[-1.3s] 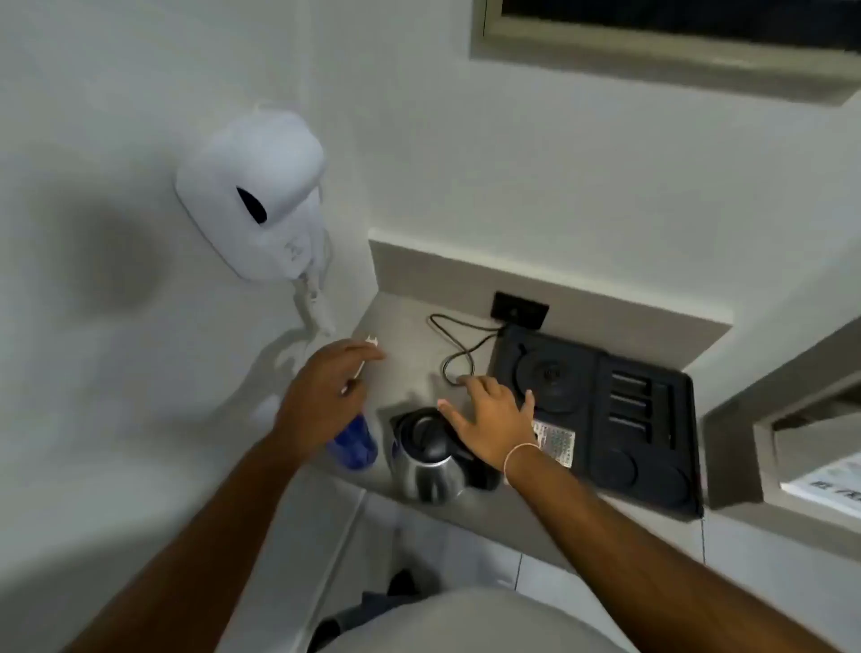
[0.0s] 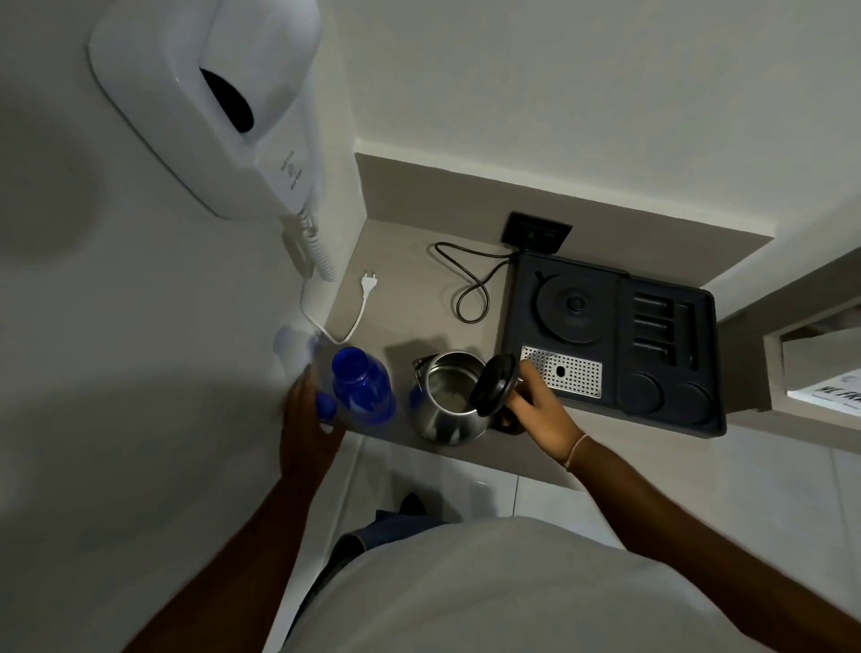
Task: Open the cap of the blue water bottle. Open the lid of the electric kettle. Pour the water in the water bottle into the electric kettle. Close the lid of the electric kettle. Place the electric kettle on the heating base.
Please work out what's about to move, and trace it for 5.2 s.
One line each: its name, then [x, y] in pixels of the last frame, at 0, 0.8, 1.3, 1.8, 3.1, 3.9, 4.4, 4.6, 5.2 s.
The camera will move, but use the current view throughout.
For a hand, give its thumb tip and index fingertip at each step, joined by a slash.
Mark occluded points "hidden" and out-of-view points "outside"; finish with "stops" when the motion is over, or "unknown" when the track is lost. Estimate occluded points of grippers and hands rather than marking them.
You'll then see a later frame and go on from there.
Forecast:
blue water bottle: [363, 386] [378, 384] [389, 404] [392, 410] [402, 407] [370, 374] [365, 370] [368, 378] [384, 386]
steel electric kettle with black lid: [453, 399] [465, 403] [476, 405] [477, 407] [477, 408] [455, 400] [484, 430] [524, 413] [614, 280]
left hand: [344, 424]/[318, 381] [406, 420]/[386, 389] [393, 452]/[366, 398] [385, 464]/[359, 400] [391, 455]/[364, 394] [397, 400]/[362, 357] [392, 396]/[370, 383] [406, 410]/[372, 383] [337, 420]/[322, 403]
right hand: [491, 393]/[504, 384] [494, 384]/[500, 387] [498, 388]/[511, 395] [497, 390]/[515, 395] [495, 386]/[512, 395] [445, 378]/[492, 361] [519, 387]/[531, 429] [588, 375]/[598, 414] [675, 262]/[683, 282]

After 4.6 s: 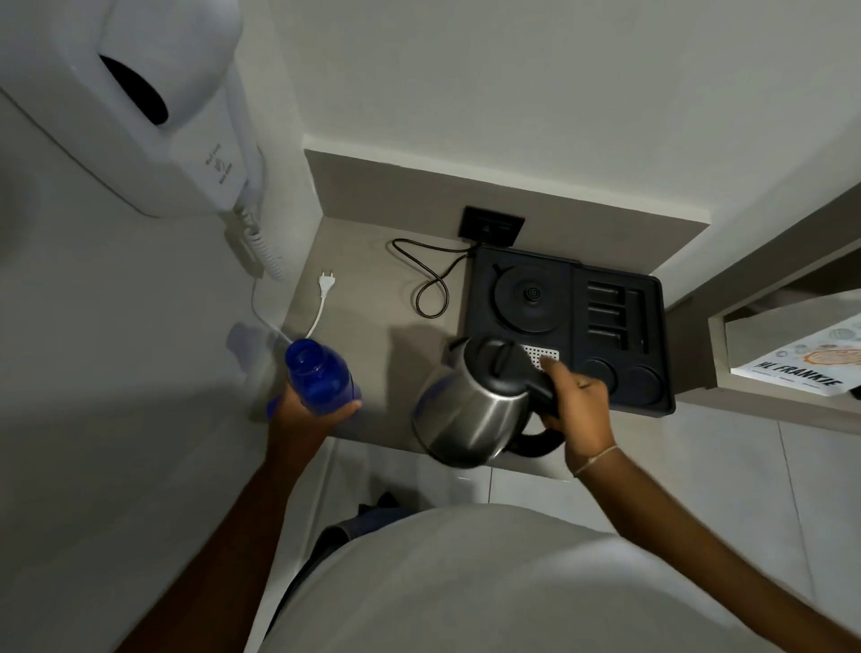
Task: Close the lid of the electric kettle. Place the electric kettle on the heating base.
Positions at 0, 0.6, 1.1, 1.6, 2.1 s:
blue water bottle: [320, 377] [336, 384] stops
blue bottle cap: [273, 407] [275, 424] [306, 350] [312, 363] [309, 358]
steel electric kettle with black lid: [476, 403] [557, 268] [548, 277] stops
left hand: [362, 407]/[328, 382] [293, 422]/[278, 405] [321, 361]/[311, 330] [315, 379]/[336, 342] [324, 374]/[321, 323]
right hand: [538, 362]/[547, 399] [617, 249]/[625, 269] [610, 248]/[604, 266] [620, 255]/[616, 282] [614, 252]/[607, 276]

